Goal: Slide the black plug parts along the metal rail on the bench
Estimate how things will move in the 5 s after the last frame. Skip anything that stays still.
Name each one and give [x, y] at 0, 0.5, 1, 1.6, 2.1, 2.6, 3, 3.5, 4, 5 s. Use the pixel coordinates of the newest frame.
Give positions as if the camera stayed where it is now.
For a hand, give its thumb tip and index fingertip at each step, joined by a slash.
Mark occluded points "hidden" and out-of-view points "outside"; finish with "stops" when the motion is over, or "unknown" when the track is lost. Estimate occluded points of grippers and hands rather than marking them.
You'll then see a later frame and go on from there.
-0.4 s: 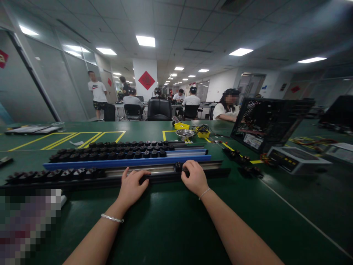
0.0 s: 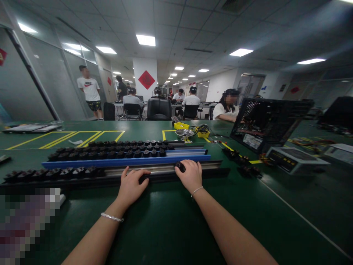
black plastic plug part: [180, 167] [181, 167] [182, 167] [184, 166] [186, 166] [187, 166] [189, 166] [189, 166] [191, 166] [196, 165]
right hand: [177, 167]/[179, 164] [178, 167]/[180, 165] [180, 167]/[181, 164] [182, 167]/[184, 164] [184, 167]/[186, 164] [186, 166]/[188, 164] [187, 166]/[189, 164] [188, 166]/[189, 164] [189, 166]/[191, 164] [195, 166]/[197, 163]

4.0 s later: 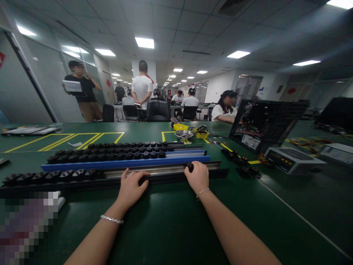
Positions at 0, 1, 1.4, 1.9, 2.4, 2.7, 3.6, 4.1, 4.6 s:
black plastic plug part: [190, 167] [196, 166] [197, 166] [199, 165] [200, 164] [202, 164] [205, 164] stops
right hand: [189, 167]/[190, 165] [194, 166]/[196, 164] [194, 167]/[197, 167] [196, 166]/[198, 163] [198, 166]/[201, 160] [200, 166]/[201, 161] [202, 166]/[203, 160] stops

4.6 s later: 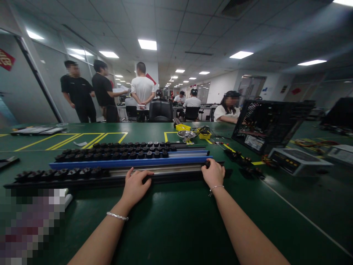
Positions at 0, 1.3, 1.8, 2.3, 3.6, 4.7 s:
black plastic plug part: [208, 164] [211, 164] [213, 164] [213, 164] [217, 164] [221, 163]
right hand: [206, 166]/[206, 160] [210, 166]/[210, 160] [211, 166]/[212, 160] [211, 166]/[212, 160] [216, 166]/[217, 160] [219, 165]/[223, 159]

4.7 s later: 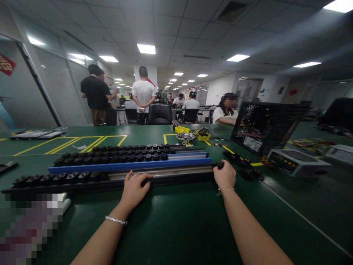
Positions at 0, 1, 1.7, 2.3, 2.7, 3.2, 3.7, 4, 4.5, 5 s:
black plastic plug part: [220, 165] [223, 165] [227, 166] [230, 166] [231, 165] [234, 166] [247, 171] [257, 180] [257, 187] [257, 187]
left hand: [148, 182]/[152, 178] [148, 182]/[152, 178] [148, 182]/[153, 178] [148, 182]/[152, 178] [148, 182]/[152, 178] [148, 182]/[152, 178] [148, 180]/[151, 175] [117, 174]/[101, 168] [105, 175]/[86, 174] [104, 175]/[92, 174]
right hand: [218, 167]/[222, 161] [220, 166]/[226, 162] [223, 166]/[228, 163] [226, 166]/[231, 163] [228, 166]/[233, 163] [230, 167]/[235, 164] [244, 173]/[248, 168] [246, 179]/[251, 176] [236, 168]/[239, 160] [204, 168]/[201, 164]

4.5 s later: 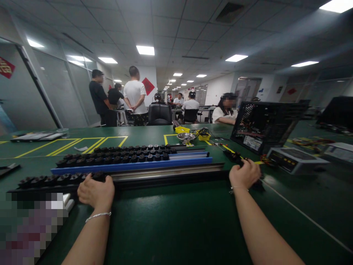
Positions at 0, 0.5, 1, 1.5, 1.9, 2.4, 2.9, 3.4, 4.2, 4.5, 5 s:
black plastic plug part: [101, 177] [102, 177] [104, 177] [106, 176] [108, 176] [109, 175] [111, 175] [112, 175] [115, 175] stops
left hand: [108, 175]/[89, 175] [107, 176]/[95, 174] [109, 175]/[100, 173] [113, 174]/[102, 173] [114, 174]/[104, 172] [116, 174]/[105, 172] [117, 174]/[107, 171] [118, 174]/[109, 171] [119, 173]/[111, 171] [121, 173]/[113, 171] [122, 173]/[114, 171]
right hand: [237, 167]/[240, 158] [206, 167]/[202, 163] [206, 167]/[202, 163] unknown

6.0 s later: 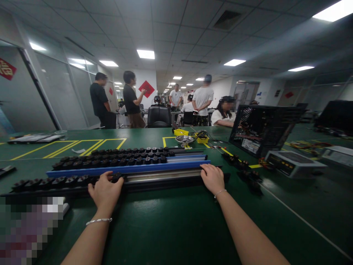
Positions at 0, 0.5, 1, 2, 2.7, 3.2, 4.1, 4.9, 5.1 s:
black plastic plug part: [116, 178] [117, 177] [118, 178] [121, 178] [123, 178] [125, 178] [128, 177] [130, 177] [131, 177]
left hand: [120, 177]/[112, 174] [121, 176]/[114, 174] [123, 176]/[115, 174] [125, 176]/[119, 174] [127, 176]/[121, 175] [129, 177]/[123, 173] [131, 177]/[124, 173] [123, 175]/[125, 180] [123, 176]/[125, 180]

